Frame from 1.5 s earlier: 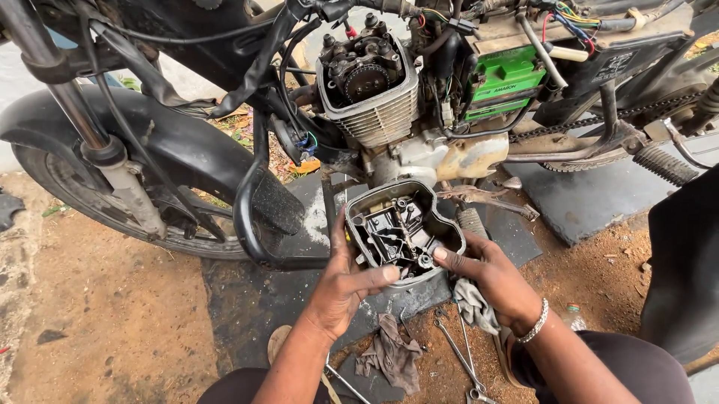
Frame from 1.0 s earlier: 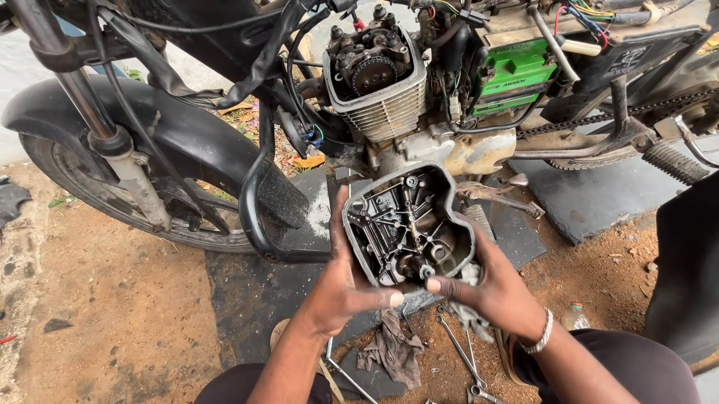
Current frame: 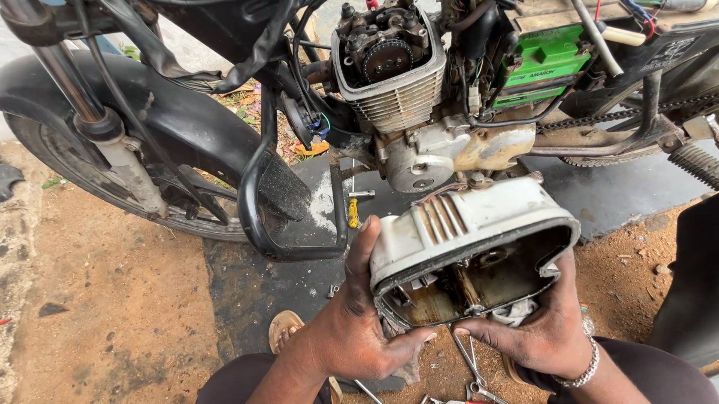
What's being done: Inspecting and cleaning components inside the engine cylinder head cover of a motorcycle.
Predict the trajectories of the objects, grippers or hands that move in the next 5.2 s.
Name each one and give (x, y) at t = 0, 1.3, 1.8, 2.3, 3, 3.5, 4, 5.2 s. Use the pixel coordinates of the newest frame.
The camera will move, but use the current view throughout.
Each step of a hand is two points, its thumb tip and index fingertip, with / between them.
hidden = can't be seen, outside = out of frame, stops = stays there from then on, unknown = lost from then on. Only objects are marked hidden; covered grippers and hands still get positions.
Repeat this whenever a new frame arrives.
silver cylinder head cover: (472, 256) (439, 224) (457, 240) (462, 252) (463, 253) (461, 252) stops
small whitish cleaning rag: (512, 312) hidden hidden hidden (526, 387) (461, 335) hidden hidden
left hand: (425, 336)/(362, 222) (417, 298)/(375, 196) (413, 297)/(413, 218) (411, 304)/(413, 235) (409, 310)/(414, 237) (408, 308)/(410, 237) (408, 305)/(410, 236) (411, 301)/(409, 234)
right hand: (469, 330)/(530, 230) (448, 291)/(433, 278) (436, 306)/(432, 283) (433, 318)/(431, 296) (435, 320)/(431, 297) (433, 318)/(430, 296) (432, 317)/(432, 298) (425, 317)/(424, 294)

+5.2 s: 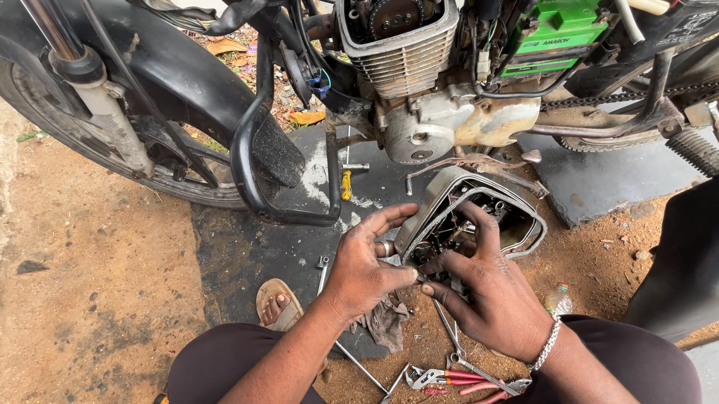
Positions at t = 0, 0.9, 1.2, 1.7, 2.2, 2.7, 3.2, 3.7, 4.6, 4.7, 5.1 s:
silver cylinder head cover: (467, 222) (451, 185) (458, 174) (457, 185) (451, 185) (442, 180) (439, 181) (427, 178) (451, 191) stops
small whitish cleaning rag: hidden hidden (518, 266) (504, 262) (491, 258) (480, 261) (494, 268) (509, 276) (505, 272) stops
left hand: (414, 276)/(414, 206) (395, 244)/(387, 177) (398, 241)/(383, 170) (411, 244)/(394, 183) (410, 246)/(389, 185) (410, 243)/(385, 186) (406, 241)/(382, 186) (393, 238)/(369, 184) (445, 255)/(391, 186) stops
right hand: (429, 292)/(429, 269) (488, 296)/(487, 294) (461, 269)/(458, 244) (454, 256)/(457, 239) (458, 239)/(461, 234) (445, 247)/(452, 239) (448, 235)/(459, 231) (482, 273)/(486, 267) (468, 250)/(505, 190) (470, 248)/(509, 186) (473, 255)/(474, 234)

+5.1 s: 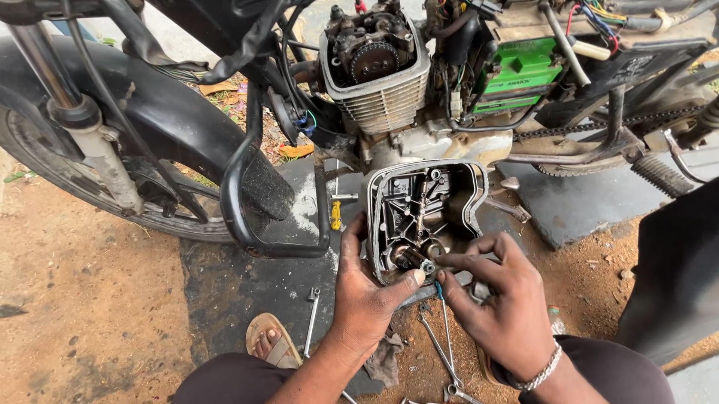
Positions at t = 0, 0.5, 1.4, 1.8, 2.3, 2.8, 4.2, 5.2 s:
silver cylinder head cover: (425, 221) (425, 223) (423, 220) (423, 219) (411, 214) (410, 211) (423, 227) (407, 222)
small whitish cleaning rag: (479, 290) (476, 285) (469, 282) (473, 286) (480, 300) (467, 314) hidden (488, 363)
left hand: (420, 278)/(375, 212) (421, 278)/(373, 212) (418, 277)/(369, 210) (419, 276)/(370, 210) (413, 271)/(362, 209) (403, 263)/(360, 206) (403, 248)/(381, 219) (382, 236)/(370, 212)
right hand: (447, 278)/(448, 258) (446, 282)/(448, 266) (441, 276)/(447, 266) (449, 277)/(455, 269) (457, 296)/(458, 291) (439, 315)/(433, 306) (432, 285)/(430, 266) (443, 323)/(444, 324)

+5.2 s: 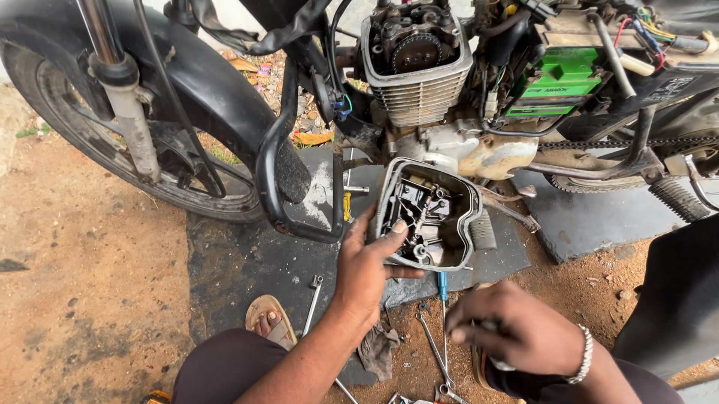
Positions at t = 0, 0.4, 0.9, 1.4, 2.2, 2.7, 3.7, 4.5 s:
silver cylinder head cover: (428, 217) (430, 209) (451, 220) (465, 241) (446, 214) (439, 218) (451, 217) (440, 213)
small whitish cleaning rag: (501, 361) (524, 319) (515, 313) (522, 317) (487, 318) (519, 315) (504, 319) (514, 310)
left hand: (404, 228)/(390, 204) (392, 228)/(391, 203) (453, 289)/(401, 202) (444, 309)/(412, 200) (463, 277)/(440, 226) (448, 288)/(409, 197) (459, 264)/(392, 173) (453, 287)/(374, 171)
right hand: (457, 319)/(457, 321) (486, 262)/(474, 246) (493, 268)/(488, 239) (493, 279)/(492, 268) (481, 263)/(467, 266) (500, 261)/(474, 245) (485, 266)/(472, 242) (507, 242)/(480, 240)

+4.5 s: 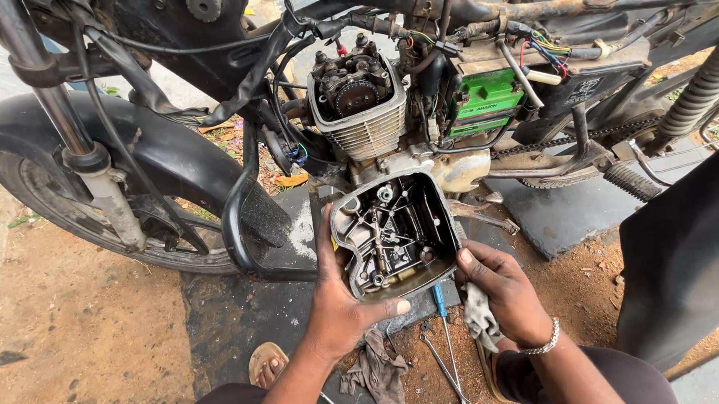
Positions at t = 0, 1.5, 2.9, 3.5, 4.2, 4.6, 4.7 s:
silver cylinder head cover: (394, 236) (389, 282) (405, 311) (392, 296) (415, 310) (408, 300) (408, 301)
small whitish cleaning rag: (480, 316) (434, 330) hidden (473, 268) hidden hidden hidden
left hand: (410, 305)/(325, 208) (341, 239)/(352, 247) (386, 263)/(383, 262) (371, 242)/(362, 252) (415, 269)/(384, 263) (397, 257)/(372, 257) (401, 260)/(373, 256)
right hand: (463, 253)/(441, 254) (423, 279)/(422, 251) (424, 265)/(427, 262) (484, 249)/(470, 239) (450, 235)/(421, 259) (471, 226)/(414, 251) (460, 228)/(414, 251)

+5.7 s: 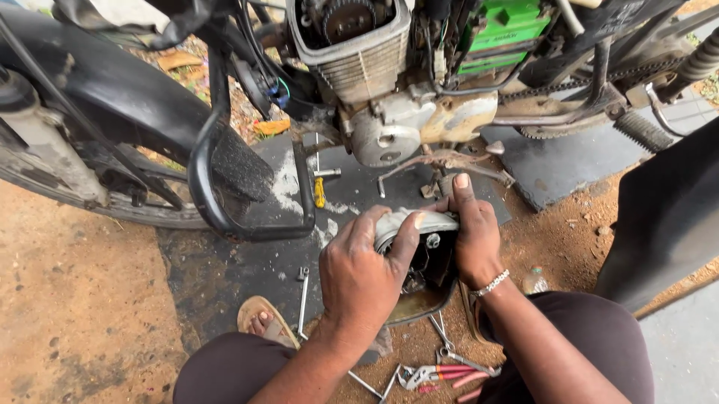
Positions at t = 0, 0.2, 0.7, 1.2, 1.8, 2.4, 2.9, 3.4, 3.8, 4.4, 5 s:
silver cylinder head cover: (418, 263) (420, 264) (451, 254) (460, 263) (436, 248) (410, 249) (420, 216) (425, 215) (441, 222) (453, 225) (438, 222)
small whitish cleaning rag: hidden hidden hidden hidden (509, 218) (493, 229) (469, 273) hidden hidden hidden hidden
left hand: (417, 222)/(383, 213) (409, 222)/(385, 215) (457, 284)/(412, 221) (476, 301)/(424, 234) (440, 270)/(386, 214) (386, 211)/(362, 201) (358, 195)/(381, 203) (388, 195)/(388, 210) (393, 213)/(381, 209) (442, 291)/(389, 202) (412, 278)/(377, 211)
right hand: (468, 180)/(425, 213) (486, 174)/(429, 215) (550, 203)/(463, 219) (559, 252)/(473, 230) (574, 220)/(474, 201) (494, 199)/(466, 183) (472, 192)/(445, 211) (493, 195)/(470, 227) (509, 232)/(465, 200) (482, 237)/(494, 198) (464, 266)/(463, 185)

